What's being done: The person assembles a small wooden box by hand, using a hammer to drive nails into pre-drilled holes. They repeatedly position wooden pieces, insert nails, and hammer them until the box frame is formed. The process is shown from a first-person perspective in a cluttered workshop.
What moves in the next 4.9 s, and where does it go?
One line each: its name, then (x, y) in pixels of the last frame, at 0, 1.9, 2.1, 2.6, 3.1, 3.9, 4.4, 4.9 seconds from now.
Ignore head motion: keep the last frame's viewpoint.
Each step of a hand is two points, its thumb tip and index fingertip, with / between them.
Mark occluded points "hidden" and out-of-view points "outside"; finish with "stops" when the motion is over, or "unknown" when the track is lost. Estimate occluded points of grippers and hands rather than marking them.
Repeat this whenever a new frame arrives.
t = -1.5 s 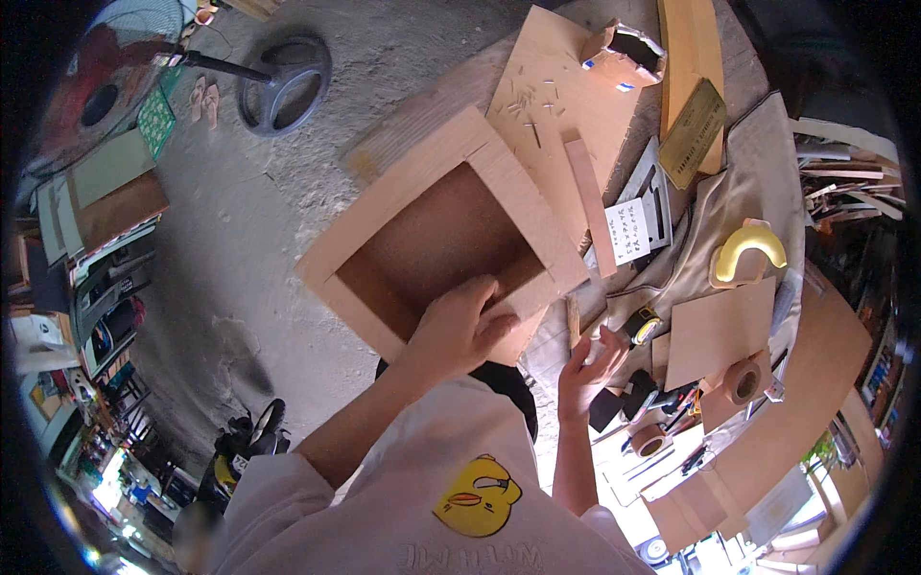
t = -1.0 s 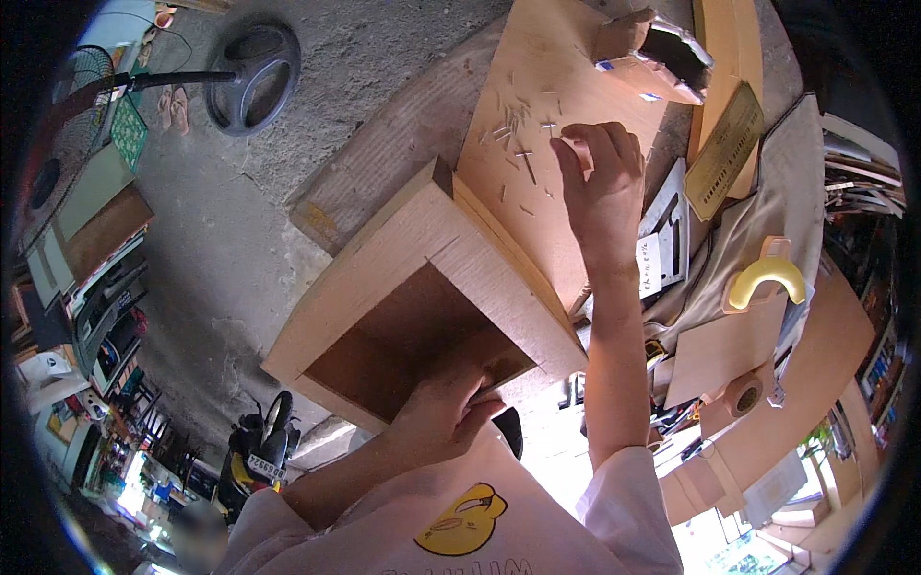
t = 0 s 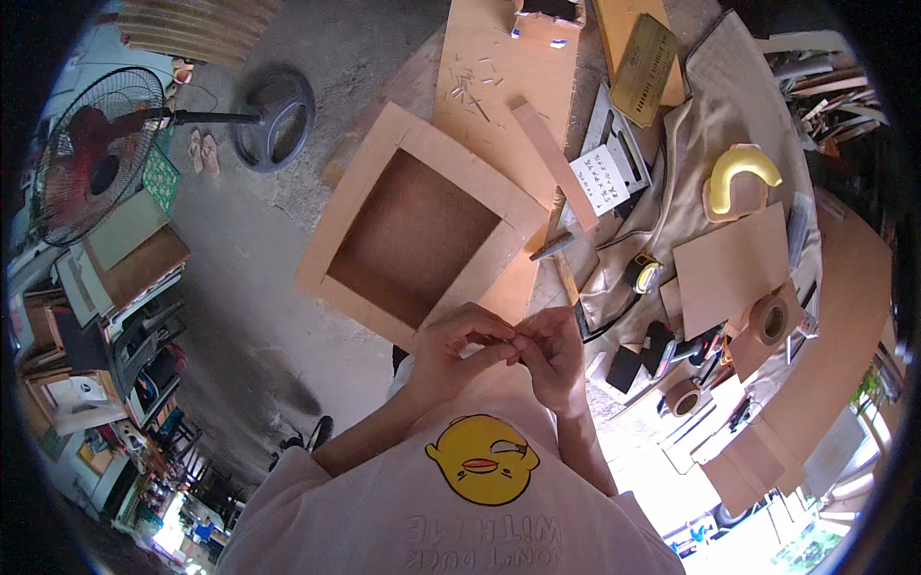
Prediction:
wooden box: (417, 230) (414, 231) (417, 230) (417, 223) (418, 226) (425, 231) (429, 237) (391, 222)
hammer with wooden handle: (566, 279) (561, 320) (560, 341) (613, 367) (539, 322) (568, 276) stops
small metal nail: (512, 342) (493, 285) hidden hidden hidden hidden hidden hidden
small metal nail: hidden hidden hidden hidden hidden hidden (490, 87) (559, 102)
left hand: (509, 351)/(510, 332) (491, 297)/(481, 287) (482, 308)/(468, 291) (483, 303)/(470, 291) (482, 306)/(468, 296) (501, 284)/(478, 284) (500, 283)/(487, 284) (461, 310)/(427, 287)
right hand: (517, 337)/(531, 323) (552, 371)/(563, 353) (548, 374)/(560, 357) (549, 383)/(564, 366) (544, 370)/(557, 356) (576, 198)/(578, 191) (494, 84)/(494, 78) (567, 107)/(562, 97)

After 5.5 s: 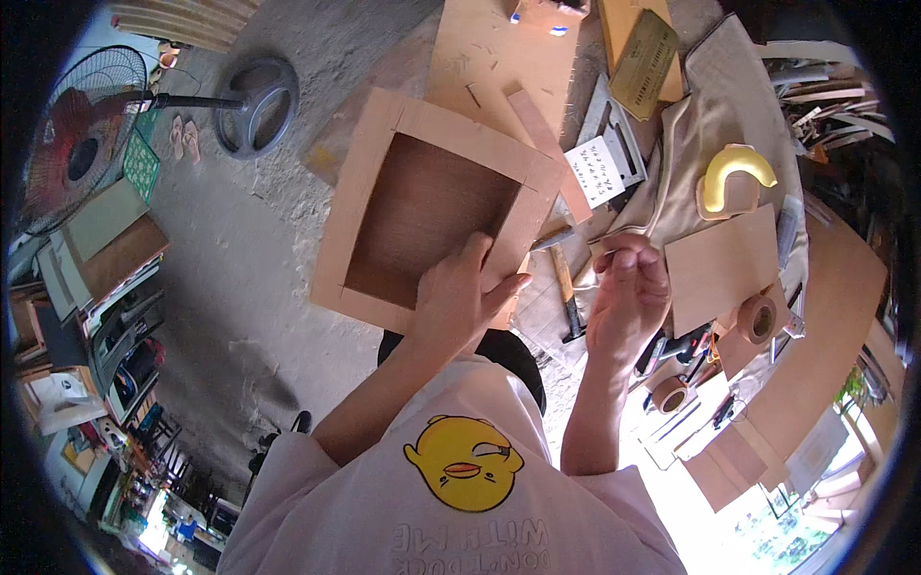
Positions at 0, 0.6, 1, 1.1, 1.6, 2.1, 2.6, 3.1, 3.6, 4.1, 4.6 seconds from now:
hammer with wooden handle: (563, 276) (563, 276) (563, 276) (563, 276) (563, 276) (563, 276) (563, 276) (566, 268) (564, 326) (563, 328) (593, 373)
small metal nail: (600, 254) (598, 162) hidden hidden hidden hidden hidden hidden hidden hidden hidden
small metal nail: hidden hidden hidden hidden (483, 54) (545, 262) (504, 309) (504, 286) (510, 274) (511, 275) hidden
left hand: (518, 274)/(485, 252) (511, 307)/(496, 274) (503, 313)/(502, 285) (502, 316)/(503, 293) (504, 334)/(506, 307) (514, 302)/(508, 278) (489, 316)/(492, 307) (497, 289)/(495, 285) (497, 279)/(496, 273) (502, 283)/(501, 279) (497, 309)/(483, 281)
right hand: (622, 251)/(615, 242) (601, 167)/(598, 160) (535, 70)/(532, 62) (527, 65)/(523, 56) (487, 58)/(490, 50) (554, 239)/(558, 231) (549, 302)/(566, 287) (566, 300)/(581, 296) (561, 364)/(569, 350) (562, 367)/(571, 352) (575, 390)/(590, 374)

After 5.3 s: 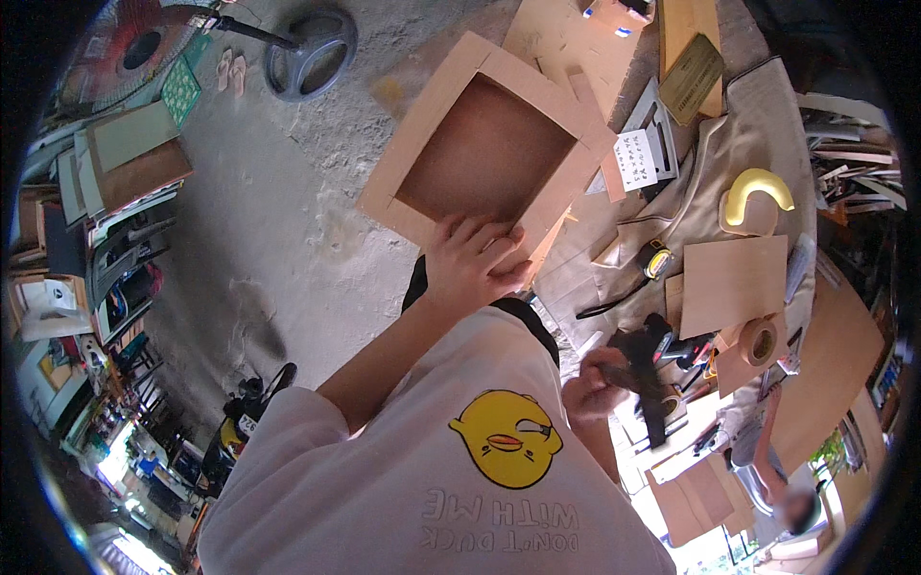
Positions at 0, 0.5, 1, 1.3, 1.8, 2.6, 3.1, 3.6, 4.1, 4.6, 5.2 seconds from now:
wooden box: (486, 151) (487, 151) (489, 153) (487, 158) (474, 181) (479, 185) (483, 185) (487, 187) (474, 164) stops
hammer with wooden handle: (633, 381) (605, 289) (606, 266) (593, 255) stops
small metal nail: hidden hidden hidden hidden hidden hidden hidden (564, 53) (590, 184) (529, 293) (549, 228)
left hand: (529, 264)/(523, 233) (526, 264)/(522, 233) (519, 253)/(506, 225) (526, 262)/(509, 237) (542, 256)/(521, 245) (546, 268)/(520, 269) (548, 270)/(521, 267) (549, 265)/(520, 254) (559, 205)/(560, 186) (519, 296)/(517, 287) (541, 232)/(544, 228)
right hand: (579, 344)/(589, 333) (582, 333)/(589, 325) (594, 302)/(601, 300) (599, 285)/(612, 278) (614, 107)/(613, 101) (553, 54)/(548, 46) (525, 34)/(517, 25) (568, 44)/(565, 41) (598, 179)/(605, 173) (560, 287)/(561, 274) (594, 288)/(605, 291)

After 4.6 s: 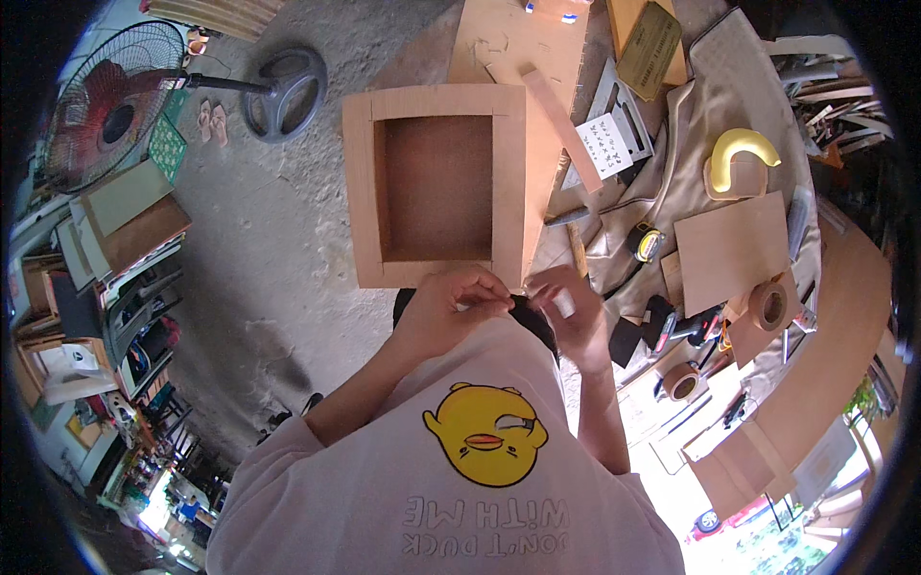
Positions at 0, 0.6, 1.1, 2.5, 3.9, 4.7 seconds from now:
hammer with wooden handle: (577, 249) (587, 244) (571, 262) (567, 265) (620, 320) (618, 314)
small metal nail: (512, 300) (522, 233) (524, 226) (525, 226) hidden hidden
left hand: (502, 306)/(500, 297) (514, 239)/(516, 235) (517, 234)/(515, 228) (519, 235)/(516, 228) (531, 266)/(508, 188) (530, 265)/(504, 187)
right hand: (545, 288)/(543, 276) (587, 280)/(599, 280) (577, 316)/(582, 308) (571, 319)/(578, 312) (582, 333)/(586, 330) (575, 325)/(583, 321)

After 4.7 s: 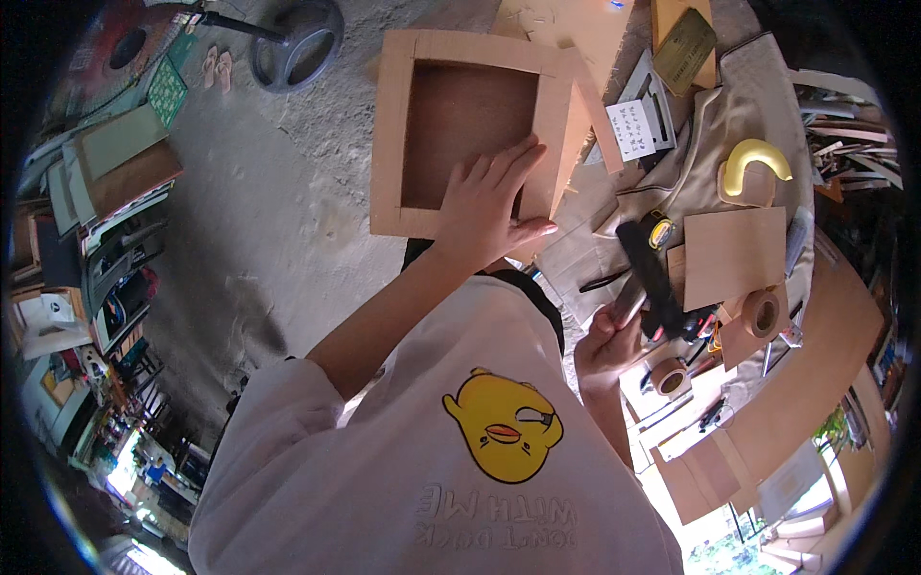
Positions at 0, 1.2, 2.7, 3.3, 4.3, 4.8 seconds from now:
wooden box: (471, 135) (483, 184) (466, 140) (466, 140) (470, 136) (472, 134)
hammer with wooden handle: (638, 292) (600, 219) (600, 219) (591, 229) (586, 272) (576, 262)
small metal nail: hidden (526, 13) (594, 105) (535, 222) (552, 220) (550, 219)
left hand: (552, 232)/(541, 146) (555, 240)/(534, 254) (560, 129)/(558, 107) (527, 227)/(529, 217) (543, 224)/(541, 217) (544, 222)/(541, 215)
right hand: (589, 299)/(597, 297) (543, 17)/(535, 8) (597, 109)/(604, 91) (595, 253)/(609, 252) (584, 316)/(593, 303) (585, 315)/(592, 304)

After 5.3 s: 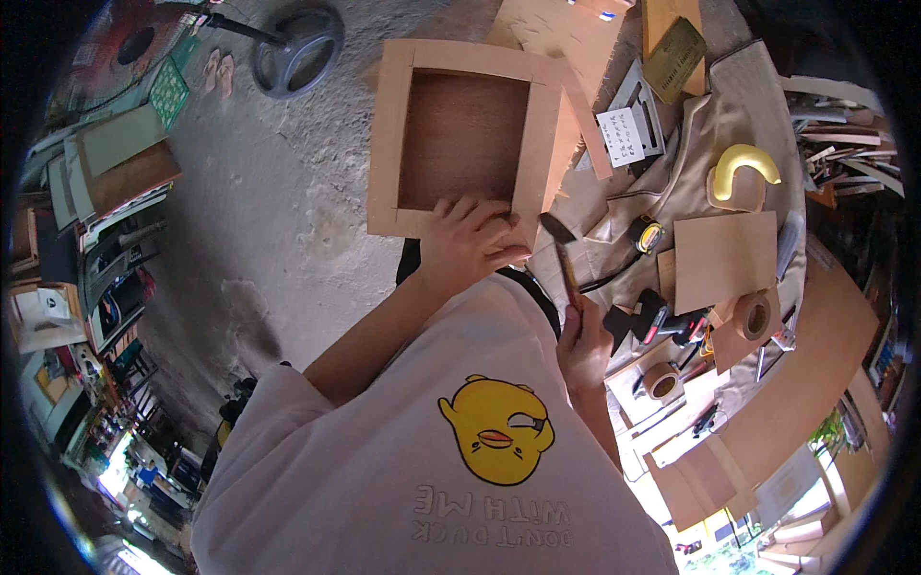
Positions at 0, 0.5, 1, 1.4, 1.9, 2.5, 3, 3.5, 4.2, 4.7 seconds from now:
wooden box: (463, 139) (465, 139) (467, 140) (460, 138) (448, 128) (504, 187) (539, 256) (439, 176) (423, 171) (452, 182)
hammer with wooden handle: (564, 262) (642, 352) (583, 262) (590, 251) stops
left hand: (526, 255)/(513, 223) (527, 256)/(514, 222) (525, 255)/(512, 224) (543, 199)/(516, 171) (434, 134)/(437, 112) (467, 268)/(491, 194) (472, 337)/(507, 288) (406, 334)/(411, 271) (375, 262)/(381, 237) (409, 236)/(416, 226)
right hand: (576, 311)/(581, 299) (578, 328)/(583, 317) (581, 304)/(583, 303) (590, 279)/(603, 277) (583, 263)/(584, 259) (567, 178)/(514, 162) (560, 213)/(512, 187) (630, 369)/(611, 315) (591, 278)/(589, 230) (602, 172)/(601, 161)

